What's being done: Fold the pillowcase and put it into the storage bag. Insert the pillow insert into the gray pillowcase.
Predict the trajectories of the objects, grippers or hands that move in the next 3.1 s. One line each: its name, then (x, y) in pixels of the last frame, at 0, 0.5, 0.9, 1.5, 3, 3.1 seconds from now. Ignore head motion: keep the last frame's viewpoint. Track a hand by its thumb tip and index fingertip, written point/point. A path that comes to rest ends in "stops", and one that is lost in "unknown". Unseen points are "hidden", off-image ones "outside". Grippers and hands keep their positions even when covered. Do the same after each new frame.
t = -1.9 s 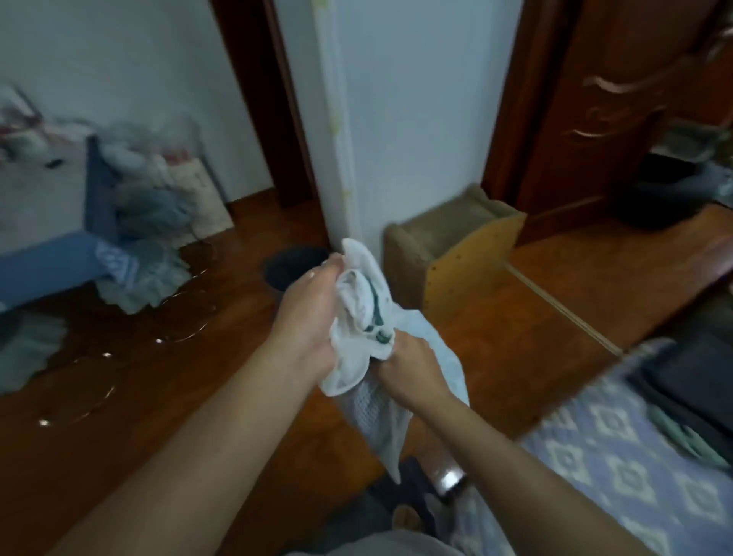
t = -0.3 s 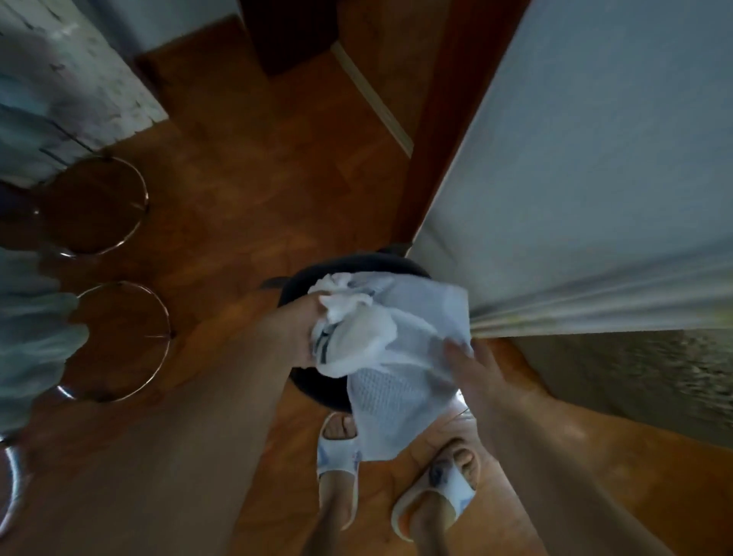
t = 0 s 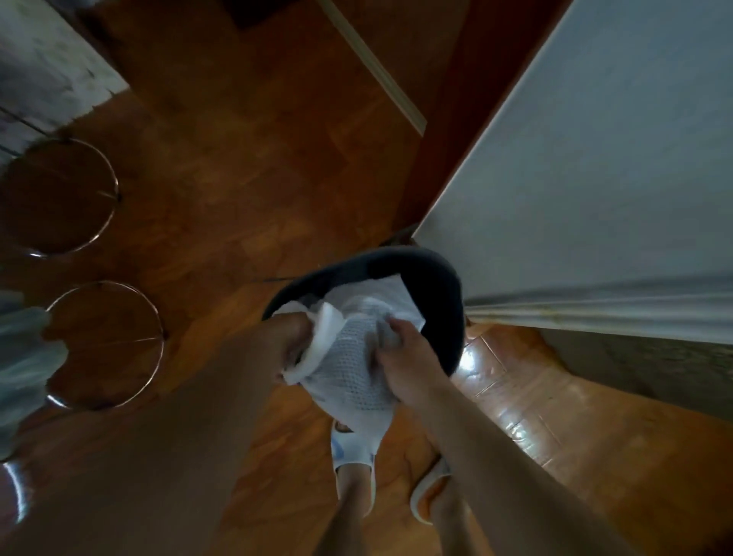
white mesh pillowcase: (349, 350) (354, 318) (338, 312) (338, 312) hidden hidden
right hand: (378, 340)/(383, 319) (403, 383)/(392, 373) unknown

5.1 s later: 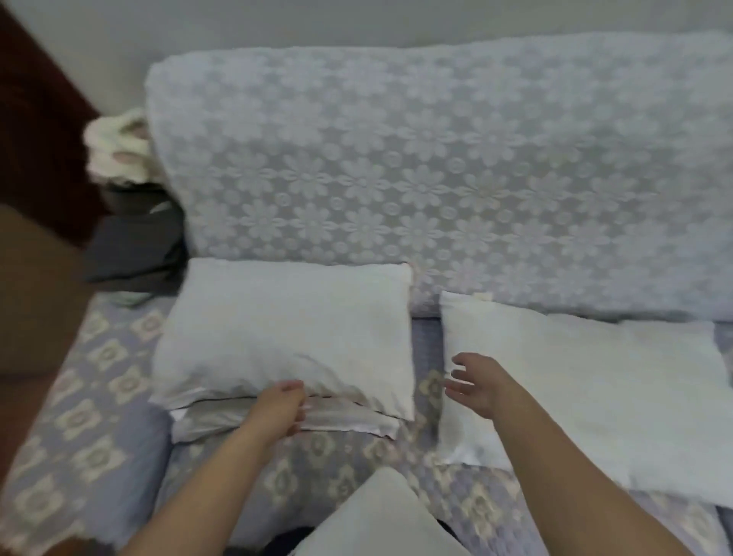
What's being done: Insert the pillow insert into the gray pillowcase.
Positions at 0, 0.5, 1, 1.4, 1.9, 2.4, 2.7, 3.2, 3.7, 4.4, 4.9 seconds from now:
gray zippered pillowcase: (135, 246) (135, 246) (129, 249) (128, 251) (60, 260) (234, 337) (224, 384) (234, 419) (231, 464) (191, 272) (260, 353)
left hand: (300, 400)/(306, 391) (89, 395)/(92, 391) (100, 417)/(100, 408) (106, 420)/(112, 414) outside/(49, 300) (103, 320)/(117, 323) (237, 427)/(236, 395) (237, 480)/(233, 452) (177, 400)/(177, 408) outside (102, 421)/(108, 433)
right hand: (454, 362)/(450, 365) (188, 310)/(189, 313) (150, 279)/(157, 280) (141, 249)/(154, 251) outside (262, 315)/(254, 306) (242, 385)/(219, 398) (243, 461)/(243, 446) (194, 444)/(196, 420) (208, 183)/(179, 145) (384, 424)/(383, 414)

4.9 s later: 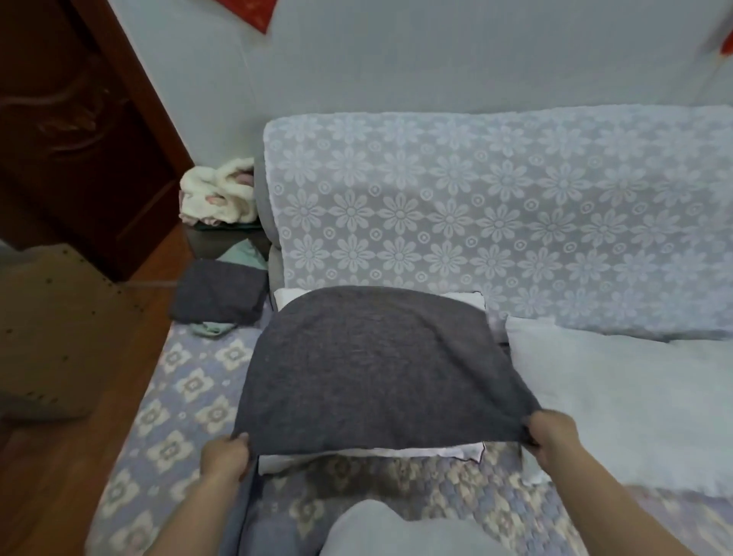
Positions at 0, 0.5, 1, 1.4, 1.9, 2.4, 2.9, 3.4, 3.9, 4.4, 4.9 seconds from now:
gray zippered pillowcase: (378, 373) (392, 371) (381, 367) (360, 365) (405, 363) (414, 366) (399, 383) (400, 377) (440, 279) (437, 123) (419, 132)
left hand: (243, 440)/(248, 452) (280, 450)/(282, 456) (286, 364)/(266, 368) (257, 318)/(252, 317) (302, 388)/(298, 385) (293, 411)/(284, 398) (271, 411)/(280, 396) (272, 402)/(267, 392) (468, 157)/(452, 111) outside outside
right hand: (524, 430)/(520, 422) (547, 426)/(552, 415) (489, 427)/(487, 411) (521, 517)/(520, 513) (502, 399)/(511, 394) (477, 319)/(476, 307) (522, 391)/(520, 376) (516, 353)/(506, 350) (473, 94)/(459, 105) outside outside

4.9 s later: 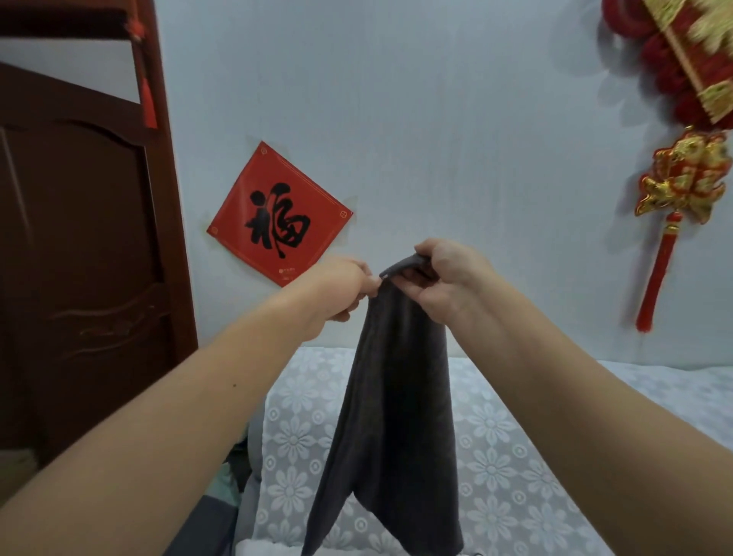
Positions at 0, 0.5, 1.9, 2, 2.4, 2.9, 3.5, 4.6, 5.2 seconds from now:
gray zippered pillowcase: (395, 418) (401, 441) (427, 495) (391, 522) (372, 534) (410, 487) outside (350, 502) outside
left hand: (376, 285)/(374, 292) (380, 310)/(373, 309) (336, 394)/(336, 395) (368, 377)/(367, 386) (309, 412)/(306, 419) (227, 475)/(230, 477) (189, 414)/(197, 410) (192, 406)/(193, 408) outside
right hand: (409, 253)/(407, 252) (404, 280)/(403, 284) (449, 368)/(446, 365) (393, 409)/(392, 391) (368, 390)/(384, 396) (428, 367)/(429, 368) (415, 494)/(445, 512) (520, 437)/(511, 433) outside

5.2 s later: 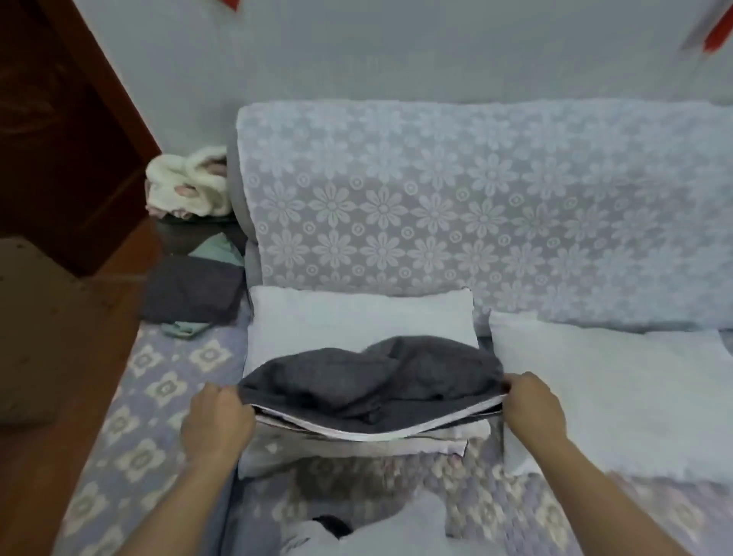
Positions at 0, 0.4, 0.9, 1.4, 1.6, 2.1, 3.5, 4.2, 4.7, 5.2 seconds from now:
gray zippered pillowcase: (372, 387) (381, 344) (361, 280) (348, 197) (352, 312) (355, 381) (465, 437) (230, 530) (223, 499) (284, 479)
left hand: (231, 406)/(236, 412) (188, 344)/(203, 309) (171, 178)/(177, 174) (103, 137)/(120, 118) (178, 347)/(156, 322) (248, 432)/(223, 400) (430, 456)/(414, 439) (237, 450)/(243, 455) (209, 464)/(214, 468) (294, 433)/(298, 439)
right hand: (524, 402)/(500, 392) (579, 319)/(575, 284) (608, 193)/(581, 172) (650, 188)/(608, 148) (565, 384)/(557, 353) (475, 465)/(502, 419) (584, 347)/(556, 286) (341, 372)/(339, 370) (340, 335)/(342, 340) (471, 551)/(468, 540)

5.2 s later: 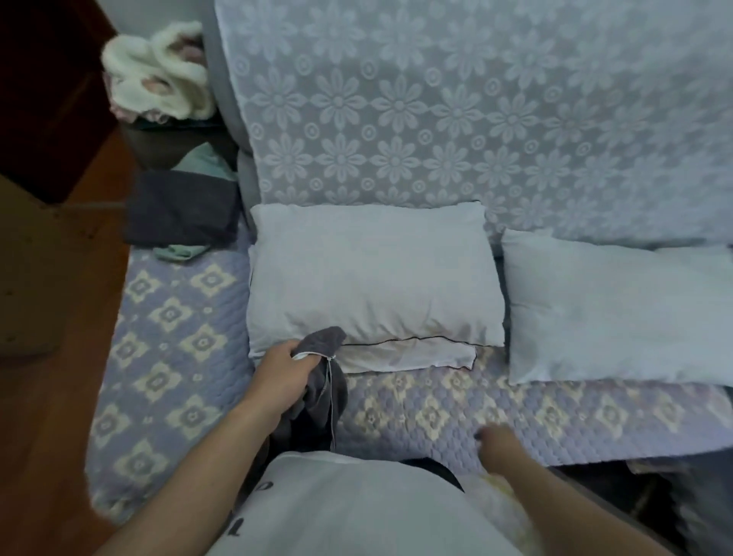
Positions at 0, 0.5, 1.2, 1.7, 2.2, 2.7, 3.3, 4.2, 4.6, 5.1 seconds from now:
gray zippered pillowcase: (315, 390) (323, 370) (342, 297) (337, 276) (387, 226) (473, 210) (456, 366) (208, 395) (223, 385) (250, 402)
white pillow with dark piping: (372, 275) (372, 275) (372, 275) (372, 275) (372, 275) (372, 275) (372, 275) (388, 268) (400, 301) (428, 360)
left hand: (321, 347)/(325, 353) (315, 351)/(311, 344) (323, 253)/(322, 241) (314, 221)/(314, 200) (371, 156)/(374, 117) (432, 104)/(442, 93) (484, 348)/(455, 330) (178, 379)/(203, 374) (186, 359)/(205, 350) (221, 386)/(236, 380)
right hand: (486, 445)/(481, 437) (365, 313)/(357, 301) (396, 132)/(377, 141) (414, 137)/(373, 133) (503, 45)/(469, 57) (505, 68)/(504, 72) (424, 302)/(411, 304) (382, 285)/(364, 254) (460, 274)/(446, 252) (427, 335)/(429, 300)

